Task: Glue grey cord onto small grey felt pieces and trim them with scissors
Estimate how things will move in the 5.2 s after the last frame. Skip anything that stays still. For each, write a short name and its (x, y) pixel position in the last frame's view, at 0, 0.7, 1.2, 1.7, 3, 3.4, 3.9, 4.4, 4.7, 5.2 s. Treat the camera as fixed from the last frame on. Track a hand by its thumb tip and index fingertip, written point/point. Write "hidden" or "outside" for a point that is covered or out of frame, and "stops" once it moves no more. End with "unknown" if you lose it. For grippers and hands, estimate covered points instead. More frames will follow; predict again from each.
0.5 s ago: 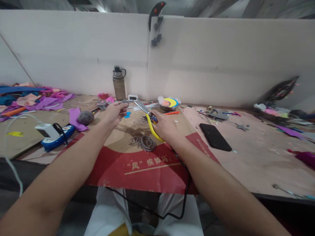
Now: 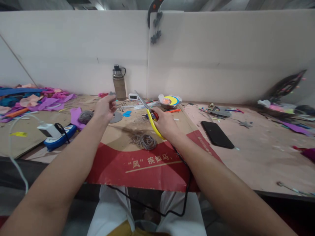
scissors with yellow and red handles: (149, 111) (160, 105) (157, 107) (156, 107) (148, 116) stops
small grey felt star: (112, 94) (142, 112) (146, 116) (145, 115) (126, 102) stops
left hand: (116, 97)/(112, 97) (145, 115)/(141, 117) (147, 120)/(148, 119) (147, 118)/(145, 121) (131, 105)/(128, 105) (131, 105)/(128, 106) stops
right hand: (151, 118)/(149, 111) (149, 114)/(153, 105) (150, 117)/(152, 107) (151, 116)/(151, 107) (152, 120)/(150, 115) (152, 120)/(151, 116) (152, 120)/(150, 115) (151, 122)/(149, 117) (150, 121)/(147, 114) (153, 121)/(150, 114)

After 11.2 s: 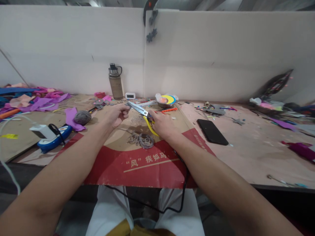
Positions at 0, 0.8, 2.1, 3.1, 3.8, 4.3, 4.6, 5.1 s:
scissors with yellow and red handles: (146, 115) hidden (153, 102) (156, 107) (154, 107) (154, 106) (154, 105) (166, 111)
small grey felt star: (128, 104) (134, 104) (138, 109) (118, 100) (118, 103) (108, 102) (121, 103) (129, 106)
left hand: (129, 109)/(125, 109) (137, 108)/(135, 109) (138, 112)/(134, 112) (118, 103)/(115, 102) (117, 105)/(114, 101) (108, 102)/(106, 98) (120, 104)/(120, 100) (129, 106)/(127, 105)

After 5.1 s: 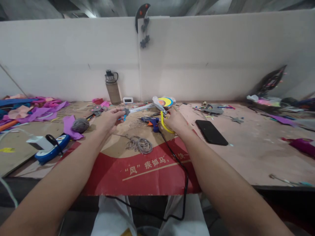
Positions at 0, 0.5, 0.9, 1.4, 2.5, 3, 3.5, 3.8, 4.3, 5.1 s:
scissors with yellow and red handles: (163, 115) (172, 121) (172, 122) (175, 123) (175, 123) (175, 123) (175, 123) (175, 123) (175, 123) (173, 122)
small grey felt star: (127, 111) (129, 114) (132, 115) (140, 118) (143, 121) (142, 119) (142, 119) (142, 119) (139, 118) (126, 111)
left hand: (126, 112)/(124, 111) (129, 115)/(127, 114) (131, 116)/(130, 114) (139, 118)/(136, 118) (144, 123)/(141, 122) (144, 120)/(144, 120) (144, 122)/(139, 118) (144, 123)/(142, 123) (141, 120)/(138, 120) (129, 113)/(125, 114)
right hand: (166, 118)/(166, 112) (175, 123)/(176, 121) (176, 126)/(177, 123) (145, 114)/(146, 117) (144, 119)/(145, 121) (144, 120)/(145, 122) (147, 117)/(147, 116) (147, 120)/(146, 122) (152, 111)/(149, 114) (175, 126)/(180, 124)

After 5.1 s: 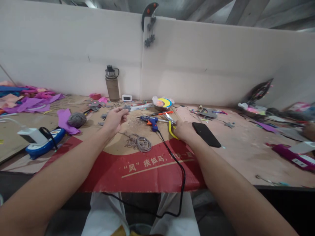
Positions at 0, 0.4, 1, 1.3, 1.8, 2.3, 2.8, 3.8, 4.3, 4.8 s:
scissors with yellow and red handles: (172, 122) (174, 113) (149, 119) (149, 119) (149, 120) (149, 120) (150, 120) (150, 121) (155, 118) (155, 116)
left hand: (130, 110)/(126, 111) (129, 109)/(124, 111) (129, 110)/(127, 111) (131, 111)/(128, 113) (130, 112)/(128, 113) (130, 114)/(128, 113) (130, 114)/(128, 113) (131, 114)/(128, 114) (132, 115)/(129, 115) (133, 115)/(131, 116)
right hand: (174, 127)/(178, 125) (176, 121)/(176, 111) (155, 125)/(150, 115) (156, 126)/(151, 116) (156, 126)/(150, 116) (155, 127)/(151, 118) (154, 127)/(152, 119) (153, 128)/(151, 119) (156, 125)/(154, 116) (155, 125)/(154, 116)

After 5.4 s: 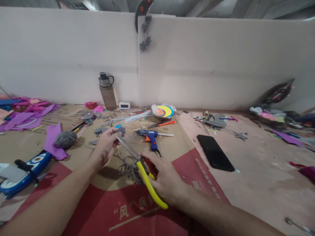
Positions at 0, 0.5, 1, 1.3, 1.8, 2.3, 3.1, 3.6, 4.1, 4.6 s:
scissors with yellow and red handles: (139, 160) (145, 153) (140, 159) (140, 159) (146, 150) stops
right hand: (142, 173)/(137, 158) (148, 163)/(142, 148) (147, 168)/(140, 154) (147, 169)/(139, 155) (149, 161)/(145, 144) (151, 156)/(149, 141) (151, 157)/(148, 145) (151, 156)/(149, 145) (151, 156)/(149, 145) (152, 157)/(150, 149)

